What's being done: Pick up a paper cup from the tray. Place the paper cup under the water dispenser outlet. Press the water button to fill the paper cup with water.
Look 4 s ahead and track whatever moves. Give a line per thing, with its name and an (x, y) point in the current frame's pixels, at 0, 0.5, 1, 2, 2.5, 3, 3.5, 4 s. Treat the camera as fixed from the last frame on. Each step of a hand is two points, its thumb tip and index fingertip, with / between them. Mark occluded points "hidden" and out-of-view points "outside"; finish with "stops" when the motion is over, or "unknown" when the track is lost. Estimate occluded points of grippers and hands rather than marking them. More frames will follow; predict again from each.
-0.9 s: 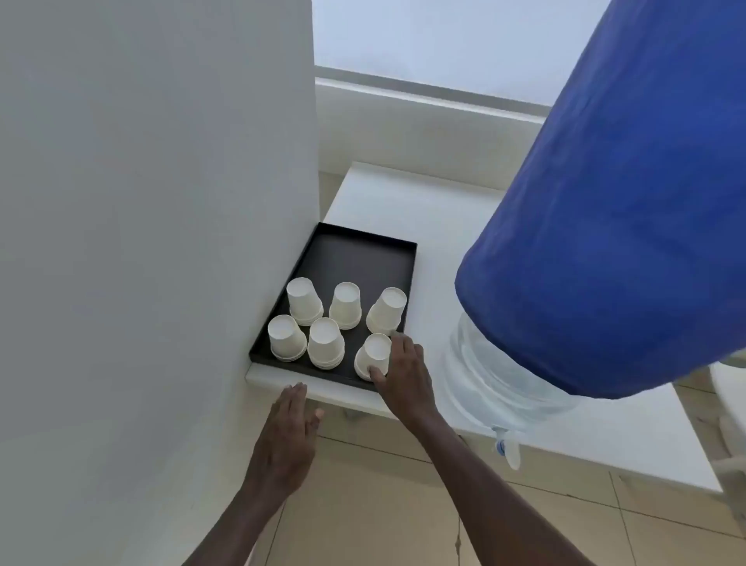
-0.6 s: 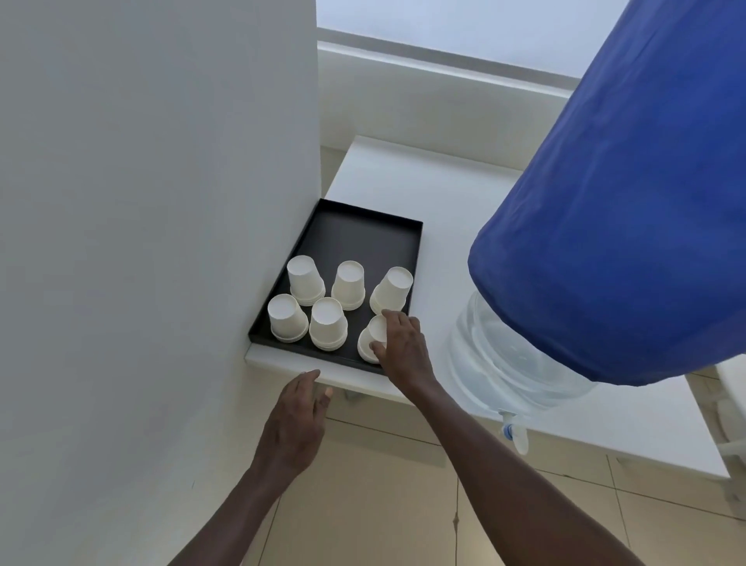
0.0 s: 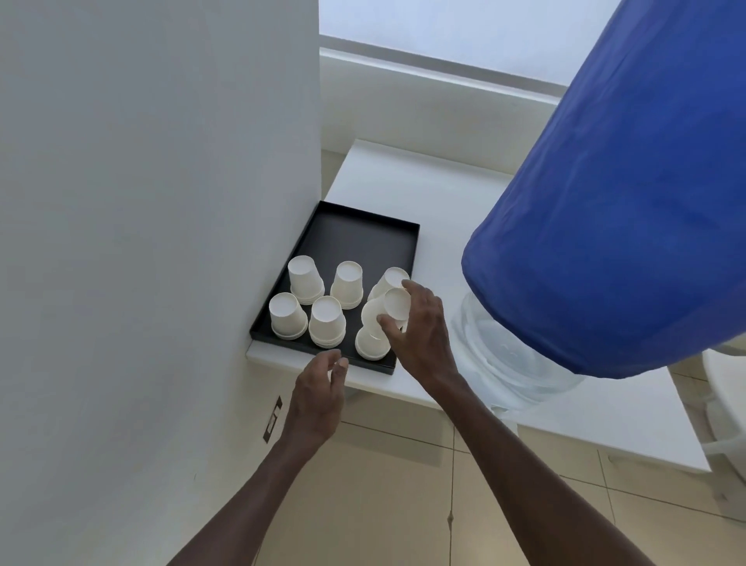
white paper cup: (387, 312) (428, 381) (518, 452) (549, 489) (500, 450) (497, 443) stops
left hand: (343, 359)/(342, 355) (405, 364)/(413, 368) (525, 455)/(469, 406) (537, 472)/(536, 432) (514, 455)/(521, 429) (524, 444)/(515, 440) (522, 434)/(522, 434) (521, 433)/(523, 429)
right hand: (382, 316)/(404, 284) (440, 390)/(463, 355) (503, 485)/(545, 408) (534, 506)/(555, 472) (491, 466)/(509, 437) (484, 455)/(503, 430) (482, 451)/(503, 428) (480, 450)/(502, 428)

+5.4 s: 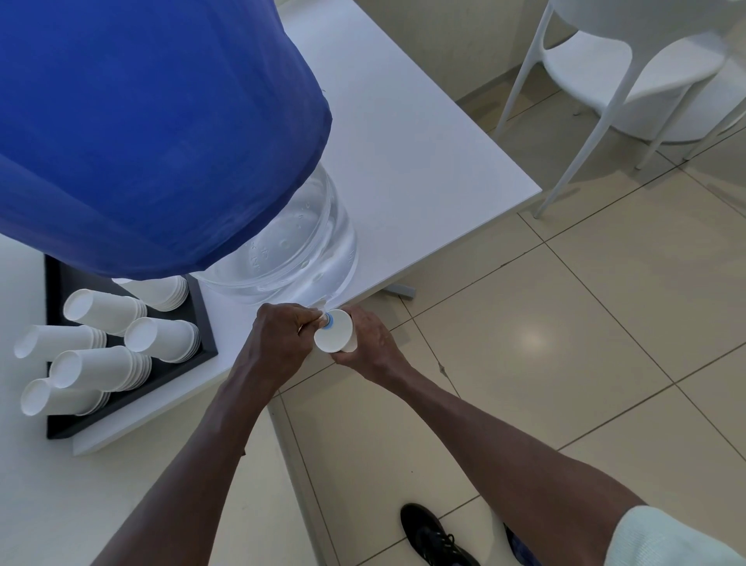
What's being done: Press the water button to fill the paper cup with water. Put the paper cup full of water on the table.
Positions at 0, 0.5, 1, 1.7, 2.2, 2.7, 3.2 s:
white paper cup: (336, 333) (336, 331) (343, 330) (352, 328) (414, 291) (444, 203) (438, 184)
left hand: (321, 317)/(324, 309) (321, 317)/(324, 311) (325, 334)/(326, 334) (321, 327)/(318, 315) (366, 302)/(338, 270) (392, 285)/(364, 254) (391, 289)/(364, 257)
right hand: (327, 353)/(336, 314) (328, 352)/(337, 314) (331, 352)/(341, 313) (344, 351)/(354, 310) (402, 312)/(421, 273) (424, 224)/(453, 184) (421, 204)/(448, 168)

